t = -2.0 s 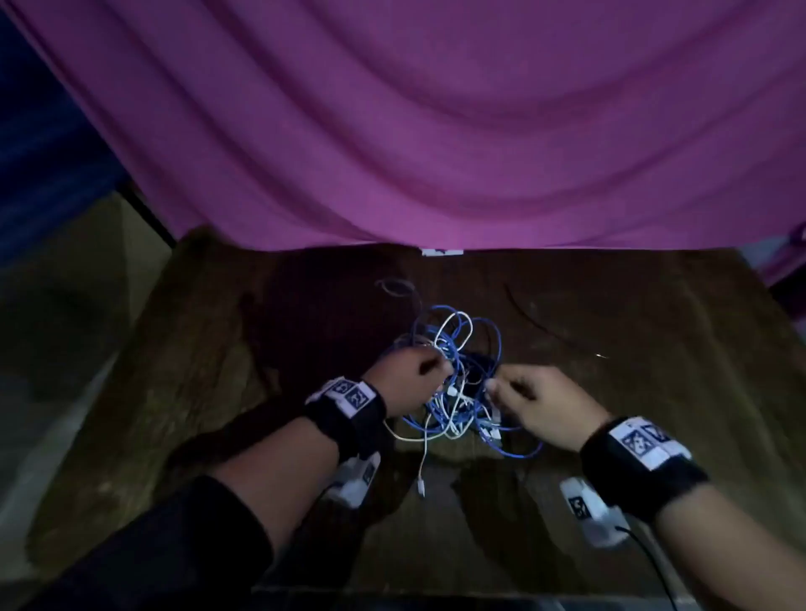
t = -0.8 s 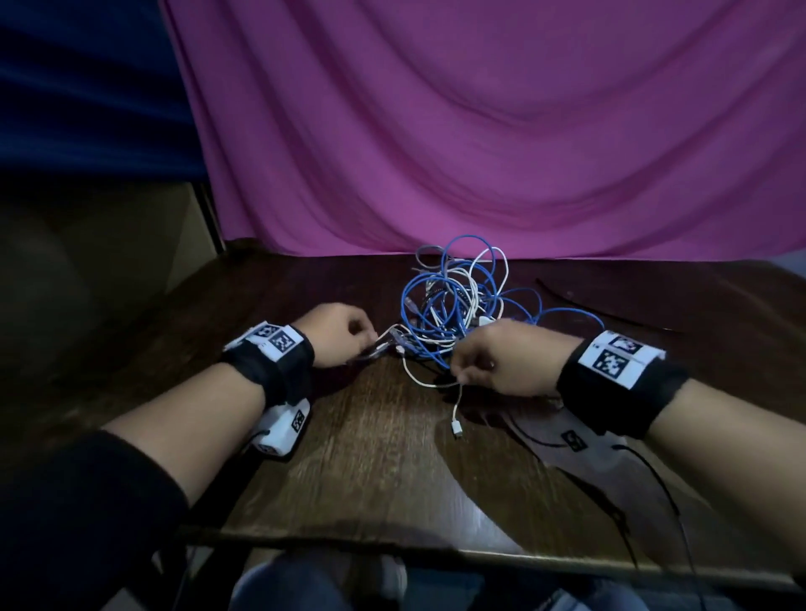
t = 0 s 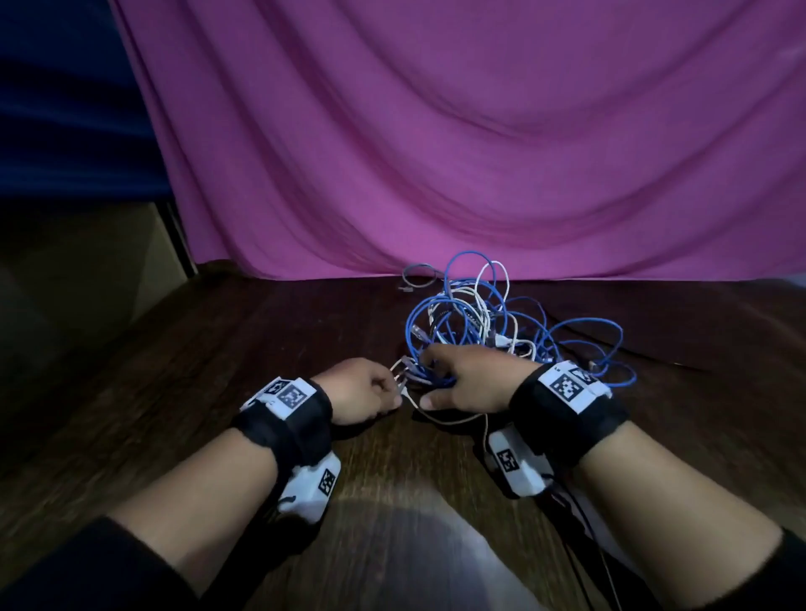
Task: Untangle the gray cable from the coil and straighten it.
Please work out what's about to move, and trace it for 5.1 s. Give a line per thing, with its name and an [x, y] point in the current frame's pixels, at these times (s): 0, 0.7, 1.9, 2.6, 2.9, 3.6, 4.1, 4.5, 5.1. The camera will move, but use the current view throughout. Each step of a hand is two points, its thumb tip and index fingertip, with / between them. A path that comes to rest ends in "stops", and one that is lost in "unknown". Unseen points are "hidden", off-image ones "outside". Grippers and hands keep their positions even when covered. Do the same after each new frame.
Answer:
tangled bundle of blue and white cables: [469, 325] [454, 339] [449, 330] [451, 344] [468, 354] [471, 349] [454, 327] [425, 326] [468, 334]
gray network cable: [422, 276] [429, 274] [454, 244] [470, 264] [505, 252] [462, 262] [474, 239] [447, 245] [459, 240]
left hand: [401, 398]/[394, 404] [459, 258]/[446, 275] [421, 257]/[423, 255] [450, 269]/[454, 265] [470, 306]/[463, 304] [465, 305]/[460, 298] [431, 278]/[432, 278] [392, 269]/[394, 277] [480, 274]/[473, 270]
right hand: [424, 406]/[426, 367] [455, 273]/[455, 259] [510, 238]/[549, 204] [462, 273]/[472, 245] [506, 233]/[531, 225] [485, 247]/[490, 254] [526, 245]/[525, 256] [485, 314]/[489, 313] [487, 252]/[490, 264]

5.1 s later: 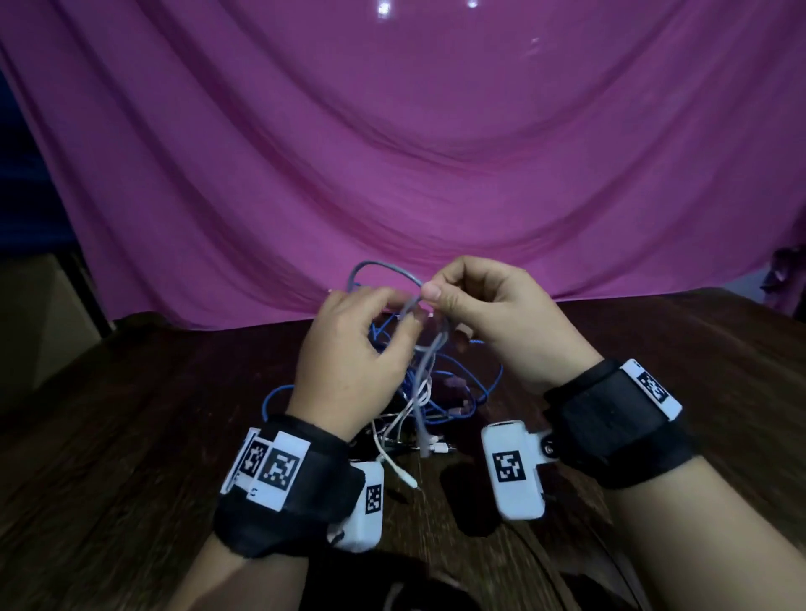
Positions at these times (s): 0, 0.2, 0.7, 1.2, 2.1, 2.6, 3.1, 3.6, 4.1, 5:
tangled bundle of blue and white cables: [416, 384] [412, 388] [399, 392] [396, 392] [411, 419] [412, 419] [409, 408] [405, 396] [389, 398] [426, 397]
gray network cable: [403, 273] [391, 277] [397, 310] [391, 317] [463, 313] [410, 316] [428, 303] [412, 347] [428, 341] [460, 371]
left hand: [423, 313]/[415, 308] [396, 296]/[403, 310] [372, 285]/[371, 288] [360, 284]/[371, 311] [421, 328]/[415, 377] [413, 323]/[426, 349] [401, 331]/[421, 352] [361, 312]/[372, 306] [307, 322]/[317, 330] [386, 374]/[381, 360]
right hand: [427, 288]/[432, 301] [416, 314]/[417, 301] [416, 326]/[420, 310] [404, 338]/[421, 328] [499, 245]/[481, 257] [423, 293]/[412, 301] [462, 289]/[459, 292] [454, 267]/[448, 202] [452, 316]/[466, 323] [495, 343]/[489, 345]

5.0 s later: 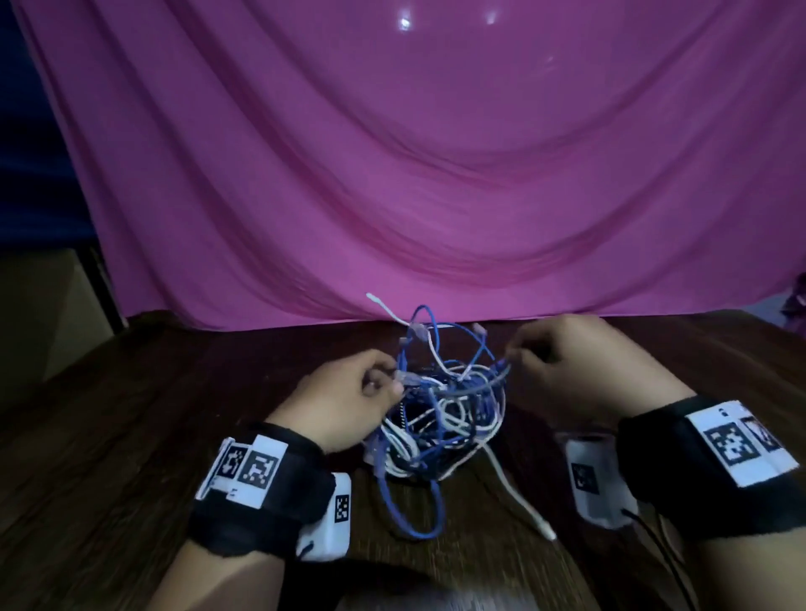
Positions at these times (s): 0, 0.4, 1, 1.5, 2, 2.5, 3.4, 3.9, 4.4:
tangled bundle of blue and white cables: [441, 409] [437, 401] [428, 394] [423, 395] [420, 396] [418, 392] [410, 396] [404, 408] [410, 409]
gray network cable: [479, 384] [490, 406] [493, 352] [482, 383] [485, 378] [467, 366] [495, 384] [534, 390] [538, 390]
left hand: [400, 384]/[395, 369] [404, 389]/[397, 363] [364, 361]/[364, 352] [384, 383]/[386, 367] [372, 378]/[359, 364] [379, 390]/[384, 372] [347, 368]/[336, 355] [373, 343]/[365, 325] [385, 335]/[384, 320]
right hand: [514, 357]/[508, 359] [511, 397]/[529, 401] [515, 335]/[524, 362] [468, 371]/[478, 389] [491, 370]/[495, 381] [471, 351]/[471, 366] [472, 351]/[479, 356] [371, 382]/[371, 352] [407, 365]/[396, 320]

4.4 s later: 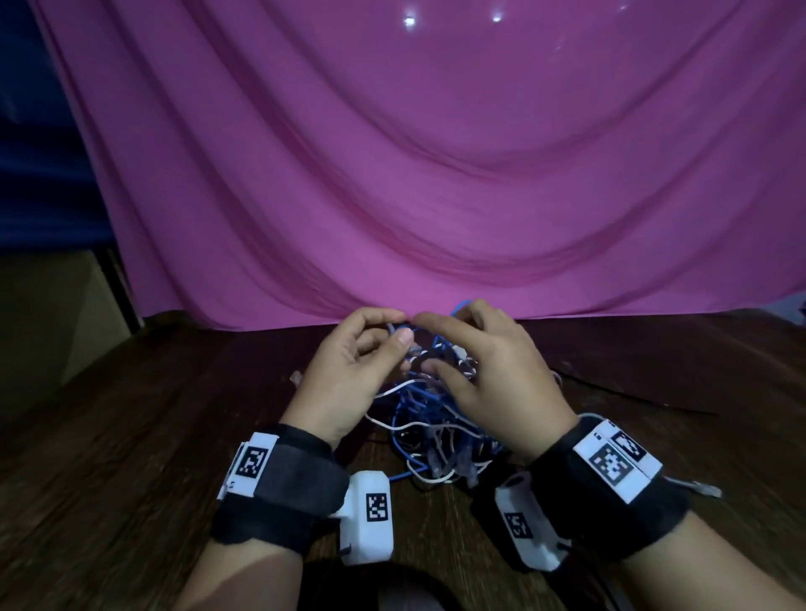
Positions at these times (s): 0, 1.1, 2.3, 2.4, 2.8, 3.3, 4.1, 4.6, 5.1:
tangled bundle of blue and white cables: [431, 409] [473, 430] [468, 443] [470, 437] [461, 438] [453, 418] [422, 408] [434, 427] [444, 415]
gray network cable: [560, 391] [466, 271] [462, 358] [460, 356] [453, 352] [487, 243] [427, 293] [427, 326] [490, 249]
left hand: [405, 337]/[403, 321] [481, 320]/[454, 336] [468, 362]/[437, 386] [468, 363]/[435, 390] [457, 360]/[427, 385] [445, 357]/[429, 388] [351, 304]/[358, 336] [414, 340]/[418, 328] [428, 332]/[424, 347]
right hand: [427, 365]/[416, 322] [479, 294]/[481, 314] [459, 344]/[455, 342] [466, 334]/[473, 340] [457, 337]/[469, 338] [563, 217]/[569, 230] [470, 356]/[474, 345] [418, 340]/[446, 329] [574, 218]/[562, 244]

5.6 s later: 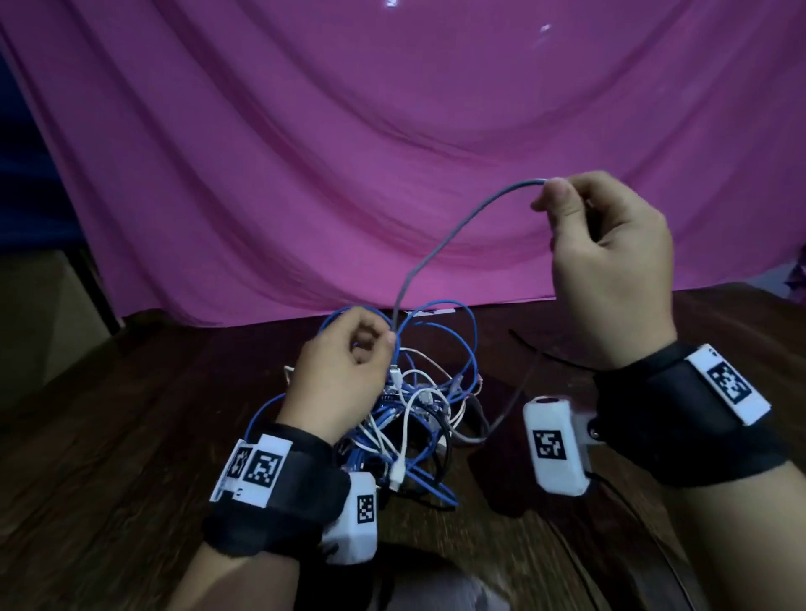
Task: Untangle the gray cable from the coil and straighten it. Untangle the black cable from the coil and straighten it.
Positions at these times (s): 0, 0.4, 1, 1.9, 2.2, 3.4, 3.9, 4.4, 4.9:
tangled bundle of blue and white cables: [409, 406] [389, 395] [371, 391] [359, 391] stops
gray network cable: [472, 214] [434, 166] [627, 217] [488, 328] [458, 341] [399, 384] outside outside outside
left hand: [392, 336]/[387, 335] [295, 267]/[309, 271] [439, 385]/[440, 389] [438, 315]/[423, 337] [407, 307]/[405, 337] [119, 358]/[114, 351] [118, 497]/[123, 502] [150, 401]/[162, 399] [275, 503]/[246, 512]
right hand: [558, 183]/[539, 212] [535, 173]/[521, 208] [642, 162]/[638, 177] [512, 249]/[528, 232] [448, 321]/[466, 320] [688, 303]/[706, 290] [679, 471]/[738, 510] [545, 448]/[598, 447] [395, 401]/[407, 393]

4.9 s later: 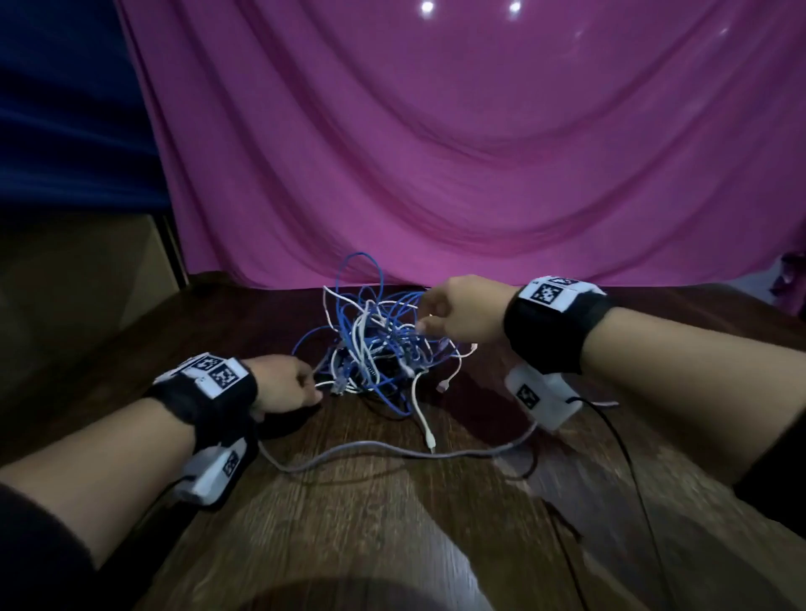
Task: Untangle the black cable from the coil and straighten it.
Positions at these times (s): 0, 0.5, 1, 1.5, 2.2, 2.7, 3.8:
tangled bundle of blue and white cables: [380, 338] [362, 342] [397, 314] [459, 317] [466, 313] [407, 276] [392, 291]
gray network cable: [422, 454] [422, 454] [422, 454] [422, 454] [422, 454] [422, 454] [421, 402]
black cable: hidden hidden [442, 272] [509, 252] [487, 257] [409, 220] [365, 236]
left hand: [323, 398]/[302, 402] [283, 377]/[262, 387] [352, 360]/[348, 335] [330, 354]/[318, 347] [474, 351]/[453, 355] [406, 280]/[410, 293] [379, 284]/[386, 301]
right hand: [418, 325]/[425, 324] [375, 329]/[410, 342] [455, 254]/[456, 265] [517, 238]/[517, 252] [493, 279]/[492, 271] [456, 272]/[458, 278] [408, 427]/[413, 403]

